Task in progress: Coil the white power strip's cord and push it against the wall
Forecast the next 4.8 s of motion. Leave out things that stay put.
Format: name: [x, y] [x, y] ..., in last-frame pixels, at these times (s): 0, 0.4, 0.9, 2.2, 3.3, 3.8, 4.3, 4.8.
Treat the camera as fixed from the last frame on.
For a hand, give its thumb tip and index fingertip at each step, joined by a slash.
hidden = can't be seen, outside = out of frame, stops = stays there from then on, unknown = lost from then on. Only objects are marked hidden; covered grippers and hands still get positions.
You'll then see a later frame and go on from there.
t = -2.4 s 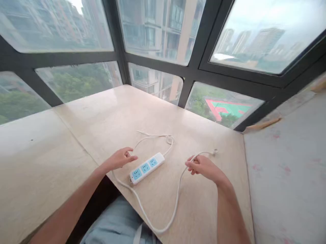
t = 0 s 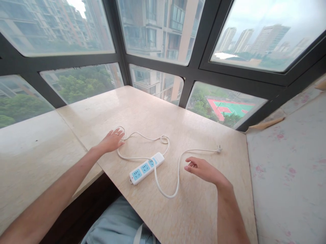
white power strip with blue sockets and cord: [147, 167] [147, 168] [147, 168] [144, 166] [143, 166] [143, 166] [144, 167] [151, 159]
left hand: [123, 142]/[126, 136] [123, 140]/[121, 142] [124, 131]/[121, 134] [118, 133]/[116, 130] [119, 139]/[118, 135] [147, 135]/[151, 130] [157, 136]/[158, 134] [158, 123]/[157, 124]
right hand: [186, 167]/[185, 164] [184, 168]/[183, 164] [183, 168]/[182, 165] [218, 164]/[216, 163] [217, 168]/[217, 167] [197, 164]/[196, 158] [183, 163]/[180, 154] [178, 164]/[175, 161]

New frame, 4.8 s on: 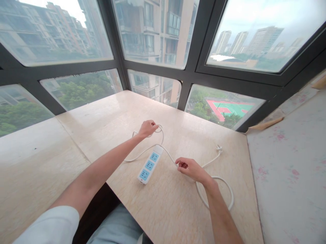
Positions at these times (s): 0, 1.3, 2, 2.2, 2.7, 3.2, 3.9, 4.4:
white power strip with blue sockets and cord: [151, 164] [154, 127] [128, 160] [146, 165] [171, 156] [191, 214] outside outside
left hand: [157, 127]/[156, 128] [131, 101]/[130, 100] [134, 125]/[133, 120] [147, 137]/[147, 130] [118, 151]/[117, 146] [136, 167]/[136, 155] [148, 180]/[152, 175] [152, 182]/[158, 179]
right hand: [179, 168]/[175, 166] [207, 166]/[203, 165] [165, 159]/[164, 152] [146, 177]/[146, 162] [169, 159]/[174, 149] [179, 197]/[180, 177] outside/[179, 223] outside/[181, 231]

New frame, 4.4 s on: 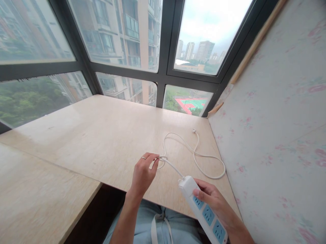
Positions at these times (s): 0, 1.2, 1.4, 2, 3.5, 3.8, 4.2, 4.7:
white power strip with blue sockets and cord: [203, 209] [185, 197] [184, 195] [181, 192] [190, 191] [193, 183] [184, 182] [175, 179]
left hand: [157, 160]/[161, 157] [169, 169]/[170, 169] [171, 170]/[169, 173] [150, 156]/[151, 165] [189, 194]/[194, 179] [188, 194]/[191, 182] [180, 180]/[178, 174] [175, 171]/[172, 170]
right hand: [194, 190]/[185, 182] [179, 179]/[175, 171] [178, 181]/[175, 171] [175, 179]/[173, 172] [188, 173]/[189, 167] [197, 166]/[194, 164] [183, 168]/[184, 163] [175, 176]/[177, 166]

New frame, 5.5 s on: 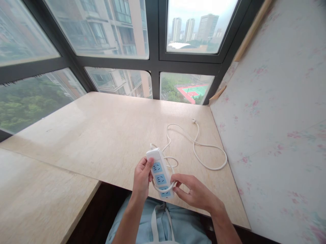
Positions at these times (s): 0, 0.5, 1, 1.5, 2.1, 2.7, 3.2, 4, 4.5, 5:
white power strip with blue sockets and cord: [159, 174] [150, 168] [127, 180] [123, 191] [72, 185] [105, 165] [103, 153] [86, 146] [78, 140] [74, 139]
left hand: [153, 157]/[154, 161] [139, 156]/[143, 160] [144, 161]/[145, 159] [125, 165]/[138, 158] [51, 171]/[69, 158] [114, 150]/[110, 148] [117, 152]/[117, 142] [99, 151]/[108, 144] [89, 147]/[98, 140] [86, 144]/[93, 139]
right hand: [176, 191]/[171, 187] [171, 201]/[176, 191] [182, 176]/[184, 159] [173, 169]/[174, 154] [184, 157]/[183, 157] [206, 146]/[210, 147] [210, 146]/[217, 146] [199, 153]/[201, 149] [193, 176]/[196, 183] [187, 159]/[189, 167]

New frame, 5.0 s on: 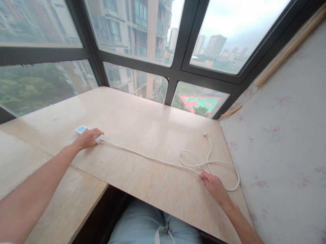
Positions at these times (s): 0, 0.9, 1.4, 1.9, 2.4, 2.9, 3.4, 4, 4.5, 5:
white power strip with blue sockets and cord: [90, 134] [88, 131] [86, 131] [83, 133] [98, 130] [112, 142] [120, 159] [120, 154] [119, 153] [119, 149]
left hand: [96, 140]/[103, 136] [92, 138]/[100, 132] [98, 137]/[98, 127] [97, 130]/[84, 130] [104, 138]/[99, 127] [99, 149]/[112, 139] [110, 156]/[122, 152] [113, 166]/[102, 158] [122, 165]/[104, 166] [133, 146]/[111, 148]
right hand: [201, 173]/[201, 182] [210, 186]/[205, 187] [211, 180]/[204, 178] [208, 189]/[204, 184] [209, 188]/[206, 185] [205, 188]/[205, 182] [202, 184]/[203, 180] [200, 184]/[201, 181] [198, 188]/[197, 183] [189, 192]/[186, 185]

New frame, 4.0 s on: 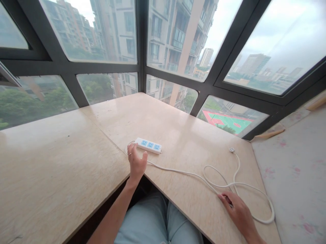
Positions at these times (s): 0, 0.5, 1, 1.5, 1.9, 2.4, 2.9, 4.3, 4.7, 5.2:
white power strip with blue sockets and cord: [148, 146] [148, 144] [151, 141] [154, 140] [164, 150] [173, 172] [172, 173] [178, 171] [178, 167] [179, 160]
left hand: [145, 151]/[138, 143] [151, 154]/[137, 150] [160, 141]/[144, 138] [161, 147]/[149, 136] [160, 162]/[164, 145] [162, 173]/[177, 167] [164, 168]/[175, 169] [198, 187]/[187, 167] [194, 181]/[189, 171] [194, 177]/[188, 167]
right hand: [221, 197]/[222, 195] [219, 200]/[218, 195] [208, 200]/[206, 192] [210, 196]/[208, 191] [209, 192]/[210, 190] [206, 186]/[210, 184] [207, 188]/[209, 182] [205, 169]/[206, 162] [200, 177]/[204, 163] [196, 195]/[195, 172]

